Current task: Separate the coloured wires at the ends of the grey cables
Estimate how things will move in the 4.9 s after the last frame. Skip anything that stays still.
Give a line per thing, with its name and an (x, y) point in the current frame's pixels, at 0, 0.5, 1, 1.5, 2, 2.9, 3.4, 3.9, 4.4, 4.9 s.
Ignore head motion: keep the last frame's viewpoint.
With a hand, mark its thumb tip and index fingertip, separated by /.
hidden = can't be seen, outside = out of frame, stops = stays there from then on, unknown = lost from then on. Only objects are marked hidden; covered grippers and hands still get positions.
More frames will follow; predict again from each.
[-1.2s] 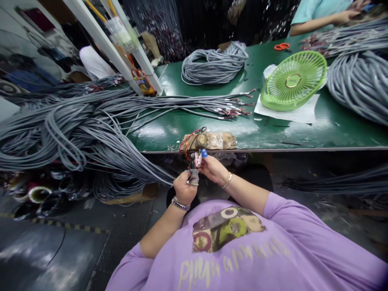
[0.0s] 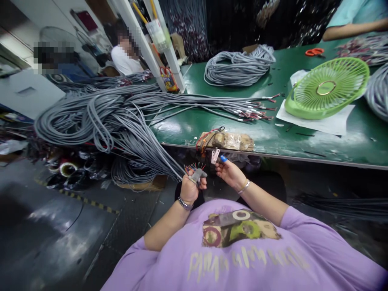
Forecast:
bunch of grey cables with coloured wire ends: (165, 160) (168, 169) (166, 171) (170, 167) (170, 165) (171, 162) stops
left hand: (200, 169)/(205, 174) (213, 176)/(213, 171) (217, 190)/(214, 181) (214, 188)/(213, 191) (212, 182)/(209, 185) (207, 177)/(207, 179) (210, 181)/(210, 185) (213, 183)/(213, 191) (211, 180)/(212, 186) (208, 179)/(209, 186)
right hand: (221, 156)/(218, 161) (220, 171)/(219, 168) (213, 180)/(214, 179) (213, 174)/(215, 178) (208, 179)/(213, 179) (209, 182)/(213, 183) (209, 178)/(210, 176) stops

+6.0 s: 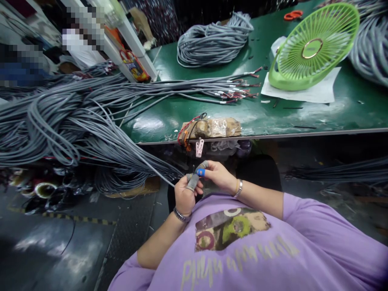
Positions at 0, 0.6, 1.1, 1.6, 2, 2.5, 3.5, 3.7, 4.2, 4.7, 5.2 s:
left hand: (196, 176)/(199, 182) (192, 172)/(195, 178) (200, 165)/(201, 171) (202, 166)/(203, 174) (200, 170)/(203, 176) (198, 167)/(201, 172) (197, 168)/(199, 174) (197, 166)/(198, 171) (198, 165)/(200, 170) (195, 167)/(196, 171) (195, 163)/(198, 168)
right hand: (197, 172)/(199, 172) (209, 146)/(206, 156) (200, 137)/(194, 148) (202, 136)/(196, 147) (204, 136)/(195, 148) (202, 138)/(195, 146) (202, 142)/(199, 149) (204, 140)/(200, 151) (202, 138)/(196, 146) (202, 139)/(196, 147) (203, 136)/(194, 147)

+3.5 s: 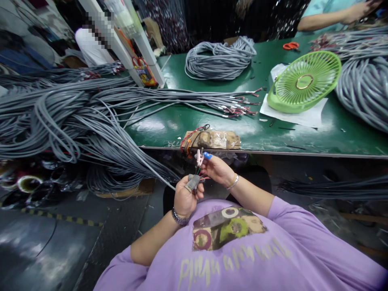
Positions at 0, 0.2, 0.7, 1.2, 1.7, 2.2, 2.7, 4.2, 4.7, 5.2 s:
left hand: (198, 176)/(199, 182) (198, 175)/(198, 179) (198, 173)/(199, 178) (196, 175)/(196, 179) (196, 172)/(198, 177) (197, 172)/(199, 177) (197, 176)/(199, 181) (208, 182)/(210, 188) (206, 180)/(209, 187) (202, 180)/(206, 186)
right hand: (204, 152)/(200, 158) (206, 150)/(201, 159) (204, 147)/(197, 155) (204, 149)/(198, 155) (205, 146)/(196, 156) (204, 145)/(198, 154) (212, 148)/(201, 156) (204, 174)/(206, 176) (205, 178)/(207, 178) (198, 175)/(201, 175)

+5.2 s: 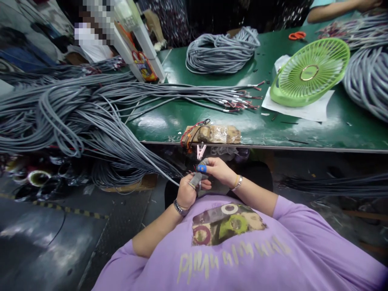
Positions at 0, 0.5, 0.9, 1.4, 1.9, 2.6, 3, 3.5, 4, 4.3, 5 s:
left hand: (201, 174)/(206, 180) (201, 173)/(202, 181) (200, 172)/(199, 182) (199, 173)/(203, 179) (194, 173)/(199, 177) (201, 166)/(205, 172) (201, 167)/(205, 174) (202, 167)/(205, 173) (199, 167)/(205, 172) (199, 166)/(204, 172) (198, 171)/(202, 176)
right hand: (198, 169)/(201, 169) (196, 169)/(198, 168) (196, 167)/(200, 168) (195, 169)/(198, 169) (205, 158)/(203, 164) (204, 141)/(195, 151) (204, 141)/(195, 150) (204, 141)/(195, 150) (202, 146)/(194, 152) (203, 150)/(196, 156) (199, 168)/(200, 162)

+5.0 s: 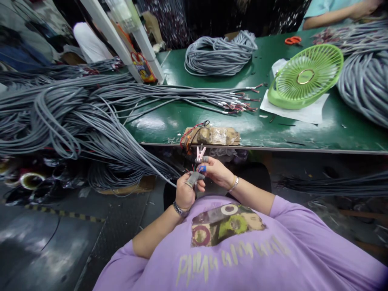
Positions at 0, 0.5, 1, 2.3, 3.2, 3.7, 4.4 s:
right hand: (199, 169)/(200, 164) (205, 143)/(197, 153) (203, 140)/(197, 151) (203, 140)/(197, 150) (204, 147)/(204, 155) (204, 142)/(197, 152) (205, 141)/(198, 153)

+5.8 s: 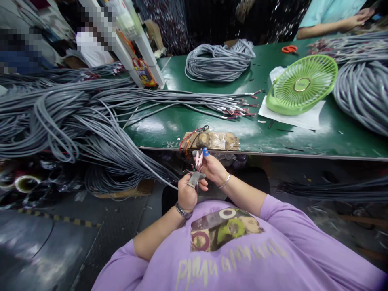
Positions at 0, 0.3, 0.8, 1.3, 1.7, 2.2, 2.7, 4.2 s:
left hand: (198, 173)/(203, 176) (197, 176)/(201, 179) (203, 179)/(205, 185) (200, 177)/(205, 182) (202, 182)/(203, 186) (196, 178)/(200, 180) (204, 182)/(207, 188) (196, 180)/(201, 182)
right hand: (203, 146)/(198, 155) (209, 147)/(197, 157) (201, 175)/(201, 174) (199, 175)/(201, 175) (197, 174)/(202, 173) (199, 174)/(198, 173) (195, 175)/(197, 176) (199, 174)/(201, 173)

